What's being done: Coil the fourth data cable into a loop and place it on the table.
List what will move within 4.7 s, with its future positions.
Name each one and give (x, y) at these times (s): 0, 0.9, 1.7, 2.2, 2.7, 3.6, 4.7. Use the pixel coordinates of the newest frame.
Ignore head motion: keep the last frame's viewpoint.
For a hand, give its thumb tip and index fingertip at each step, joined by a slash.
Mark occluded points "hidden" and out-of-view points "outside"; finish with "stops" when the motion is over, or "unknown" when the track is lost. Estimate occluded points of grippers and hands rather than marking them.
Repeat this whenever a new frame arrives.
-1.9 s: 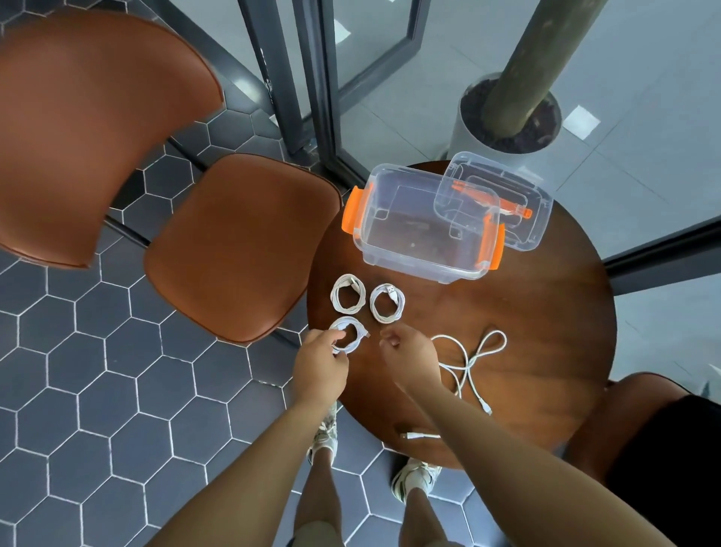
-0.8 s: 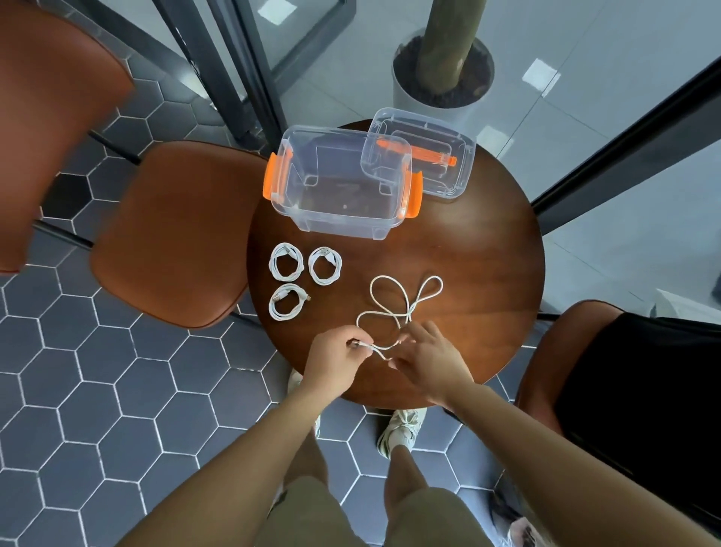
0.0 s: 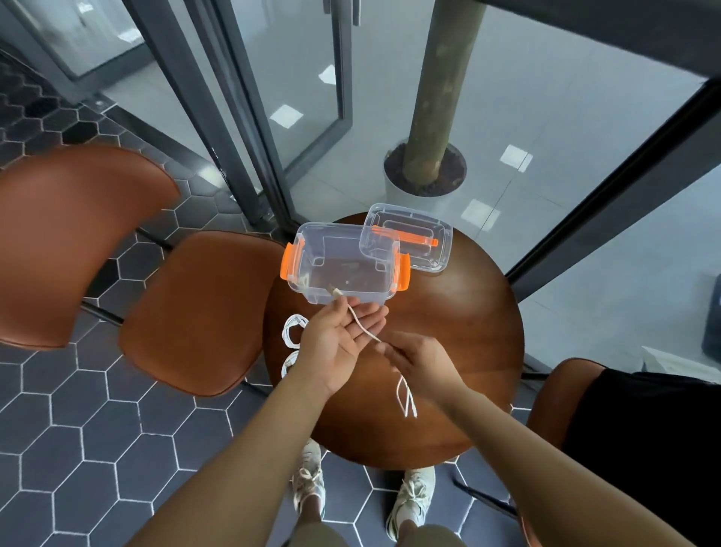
white data cable: (381, 347) (384, 351) (342, 314) (347, 317) (363, 341) (337, 327) (335, 346)
left hand: (345, 296)/(363, 301) (331, 265)/(348, 279) (342, 297)/(363, 294) (327, 289)/(350, 295) (344, 308)/(359, 327) (324, 297)/(346, 297) (305, 300)/(317, 327)
right hand: (377, 345)/(385, 356) (401, 332)/(408, 349) (346, 323)/(338, 328) (349, 363)/(366, 367) (406, 327)/(424, 342) (358, 335)/(370, 345) (417, 332)/(426, 341)

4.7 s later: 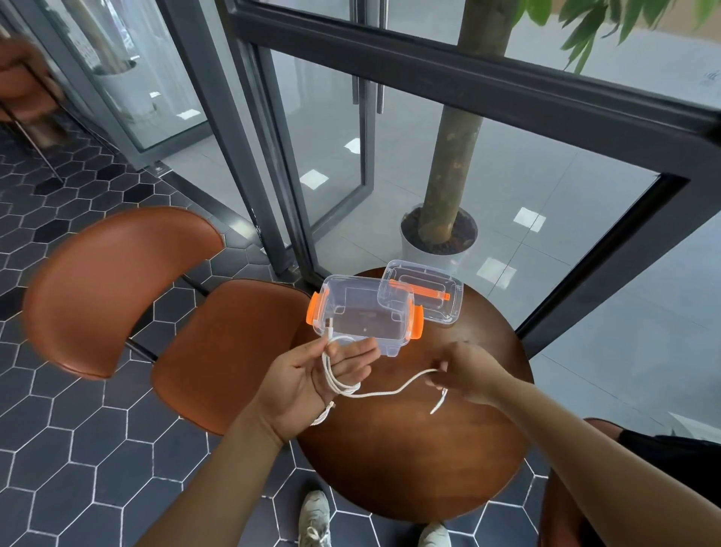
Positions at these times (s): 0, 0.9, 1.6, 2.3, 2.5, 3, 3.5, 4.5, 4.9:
white data cable: (355, 381) (331, 343) (348, 371) (361, 375) (361, 373) (349, 348) (357, 363) (367, 363) (364, 349)
left hand: (333, 337)/(343, 359) (305, 310)/(315, 317) (328, 328)/(339, 343) (353, 349)/(375, 351) (351, 341)/(381, 348) (331, 328)/(344, 329) (344, 336)/(352, 346) (362, 347)/(387, 353) (364, 330)/(377, 332)
right hand: (427, 375)/(435, 382) (403, 423)/(402, 345) (401, 378)/(414, 402) (360, 349)/(369, 369) (359, 361)/(361, 357) (372, 391)/(373, 394) (402, 364)/(415, 382) (358, 377)/(367, 360) (378, 387)/(378, 384)

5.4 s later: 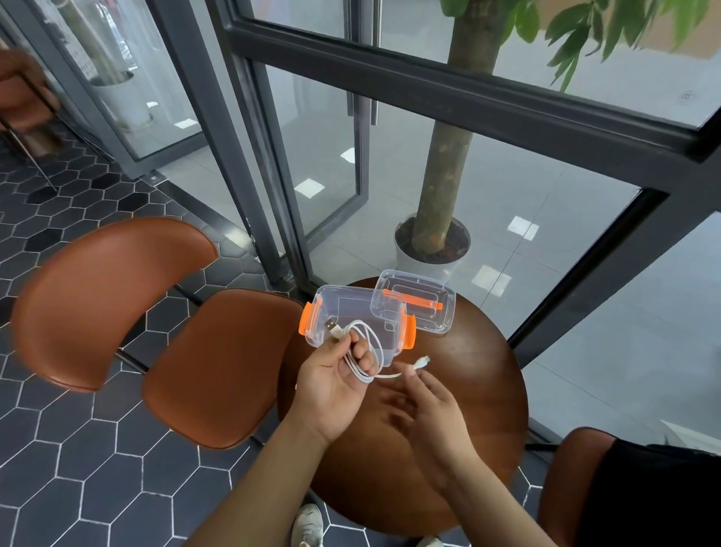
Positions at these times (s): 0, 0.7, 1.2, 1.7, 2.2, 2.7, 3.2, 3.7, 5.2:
white data cable: (363, 352) (383, 358) (382, 380) (391, 398) (381, 401) (390, 403) (399, 381) (395, 393) (391, 411)
left hand: (350, 335)/(361, 339) (368, 355)/(381, 358) (367, 378)/(378, 385) (375, 393)/(391, 401) (367, 395)/(375, 402) (378, 398)/(385, 407) (381, 384)/(387, 395) (376, 388)/(376, 378) (371, 404)/(382, 391)
right hand: (403, 370)/(386, 375) (407, 361)/(393, 361) (410, 392)/(400, 393) (398, 415)/(387, 411) (389, 402)/(400, 389) (388, 398)/(389, 394) (438, 366)/(437, 366) (411, 382)/(405, 380) (409, 405)/(416, 386)

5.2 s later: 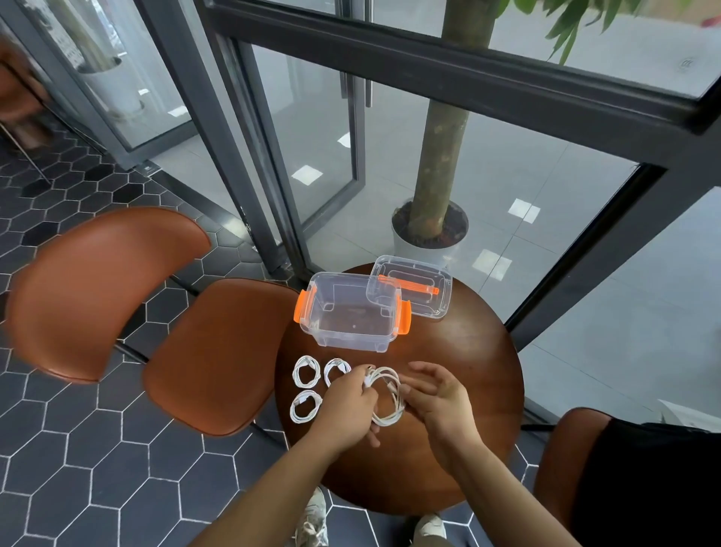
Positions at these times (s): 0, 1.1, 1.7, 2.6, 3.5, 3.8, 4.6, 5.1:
white data cable: (384, 396) (383, 405) (382, 401) (380, 401) (386, 393) (371, 373) (392, 381) (388, 388)
left hand: (364, 389)/(374, 377) (365, 391)/(366, 362) (363, 372)/(379, 387) (367, 371)/(385, 389) (376, 379)/(383, 389) (360, 366)/(369, 370) (380, 371)/(389, 375) (378, 380)/(388, 381)
right hand: (402, 390)/(408, 371) (393, 403)/(403, 389) (402, 396)/(406, 383) (394, 392)/(387, 380) (403, 380)/(401, 370) (433, 375)/(429, 374) (408, 375)/(406, 358) (401, 384)/(405, 370)

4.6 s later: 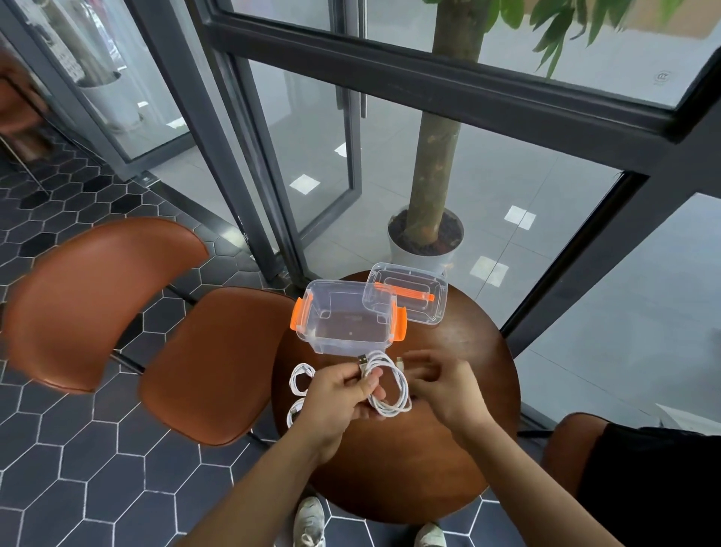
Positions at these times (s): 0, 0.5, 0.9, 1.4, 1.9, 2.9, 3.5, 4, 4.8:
white data cable: (386, 386) (383, 393) (385, 401) (382, 405) (382, 402) (379, 415) (380, 404) (372, 394) (353, 390)
left hand: (375, 376)/(384, 380) (373, 385)/(383, 386) (382, 391)/(390, 400) (377, 396)/(387, 408) (378, 397)/(392, 396) (372, 417)/(387, 388) (349, 407)/(354, 395) (299, 426)/(302, 422) (293, 421)/(293, 421)
right hand: (403, 380)/(401, 363) (396, 389)/(400, 375) (390, 414)/(394, 375) (380, 405)/(397, 385) (387, 395)/(388, 377) (391, 408)/(388, 395) (392, 399)/(392, 392) (383, 392)/(382, 385) (362, 386)/(362, 378)

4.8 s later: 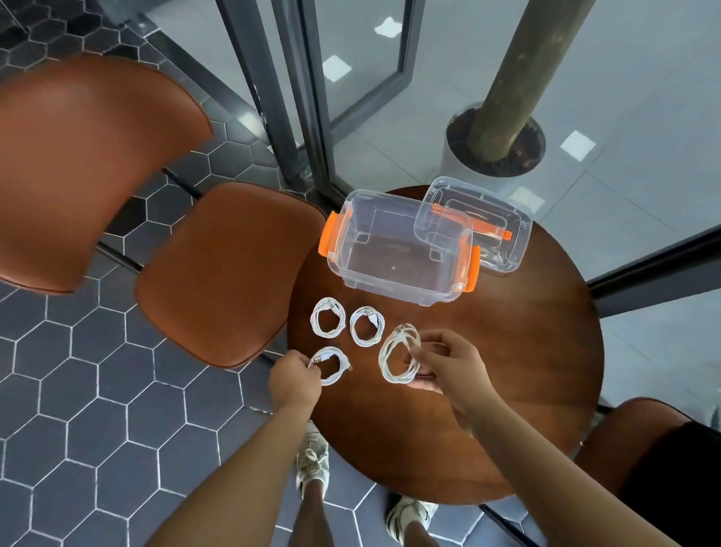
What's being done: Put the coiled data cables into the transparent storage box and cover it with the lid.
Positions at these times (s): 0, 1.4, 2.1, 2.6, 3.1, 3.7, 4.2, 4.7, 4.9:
white data cable: (400, 354) (467, 251) (421, 238) (412, 264) (406, 272) (406, 261) stops
coiled white data cable: (329, 365) (387, 237) (390, 251) (387, 259) (386, 266) (390, 260) (375, 260) stops
left hand: (312, 368)/(312, 367) (363, 233)/(361, 231) (370, 226)/(378, 228) (375, 233)/(378, 232) (372, 242)/(377, 227) (387, 247)/(390, 231) (362, 246)/(360, 237) (313, 308)/(309, 303) (320, 310)/(311, 306)
right hand: (414, 351)/(414, 340) (483, 247)/(482, 239) (437, 222)/(428, 214) (429, 243)/(421, 246) (418, 251)/(413, 255) (418, 243)/(412, 243) (412, 244)/(402, 236) (373, 321)/(377, 325) (374, 319)/(386, 317)

